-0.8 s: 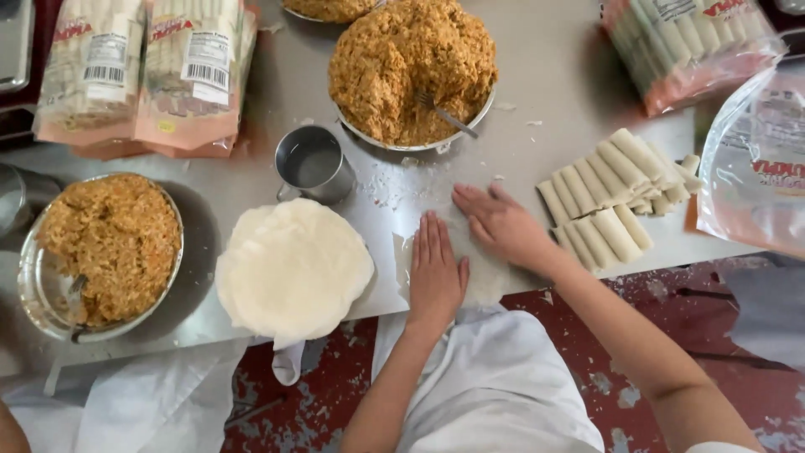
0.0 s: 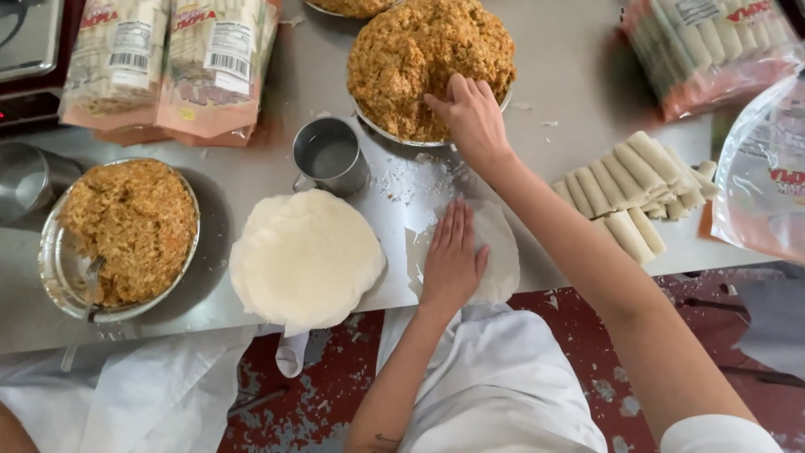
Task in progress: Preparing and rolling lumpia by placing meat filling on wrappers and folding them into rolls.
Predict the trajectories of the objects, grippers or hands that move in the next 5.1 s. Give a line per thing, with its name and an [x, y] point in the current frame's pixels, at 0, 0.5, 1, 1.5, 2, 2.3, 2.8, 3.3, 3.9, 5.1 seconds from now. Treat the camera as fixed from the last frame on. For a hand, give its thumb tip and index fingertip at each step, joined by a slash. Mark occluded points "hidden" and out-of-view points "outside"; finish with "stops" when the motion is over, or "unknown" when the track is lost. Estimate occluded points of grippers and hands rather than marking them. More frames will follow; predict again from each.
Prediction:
metal fork: [448, 117] [439, 120] [495, 225] [511, 262] [495, 174] [486, 123] [415, 119] [445, 123] [497, 152] [456, 109]
thin translucent lumpia wrapper: [463, 254] [463, 254] [463, 254] [463, 254] [463, 254] [463, 254] [463, 254] [463, 254] [472, 253] [469, 239]
portion of orange meat filling: hidden hidden [470, 229] [472, 272] [475, 273] [475, 273] [475, 273] [475, 273] [477, 267] [471, 253]
left hand: [487, 243]/[468, 205] [487, 245]/[465, 208] [461, 282]/[429, 230] [451, 303]/[439, 252] [454, 311]/[439, 253] [455, 312]/[440, 255] [455, 312]/[440, 257] [456, 313]/[441, 257] [464, 271]/[452, 269] [452, 252]/[456, 243]
right hand: [431, 106]/[432, 91] [457, 134]/[438, 125] [505, 232]/[493, 219] [514, 266]/[513, 264] [513, 126]/[504, 118] [490, 123]/[495, 122] [418, 115]/[422, 121] [442, 124]/[446, 127] [504, 161]/[501, 162] [492, 242]/[495, 243]

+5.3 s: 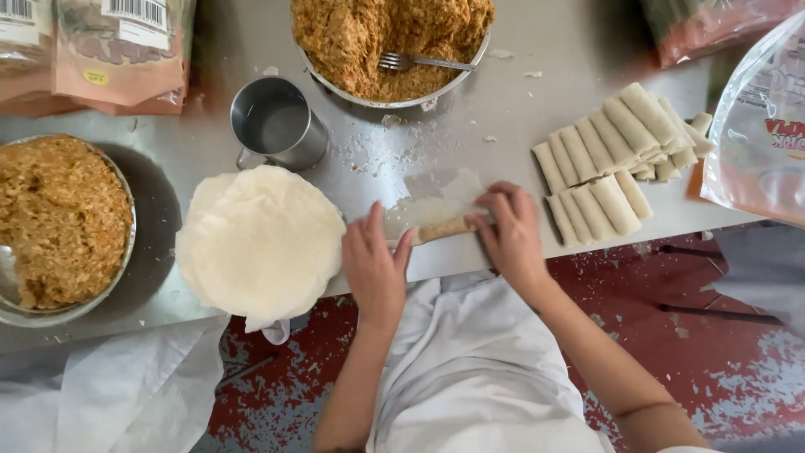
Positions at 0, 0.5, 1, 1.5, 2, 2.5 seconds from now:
thin translucent lumpia wrapper: [439, 215] [441, 212] [441, 208] [438, 206] [437, 200] [434, 191]
left hand: [411, 231]/[381, 212] [438, 241]/[425, 226] [452, 240]/[438, 213] [431, 220]/[430, 207] [428, 214]/[432, 199] [424, 210]/[427, 184]
right hand: [475, 213]/[486, 207] [469, 225]/[480, 216] [446, 230]/[445, 218] [451, 212]/[450, 203] [449, 203]/[447, 194] [447, 199]/[437, 178]

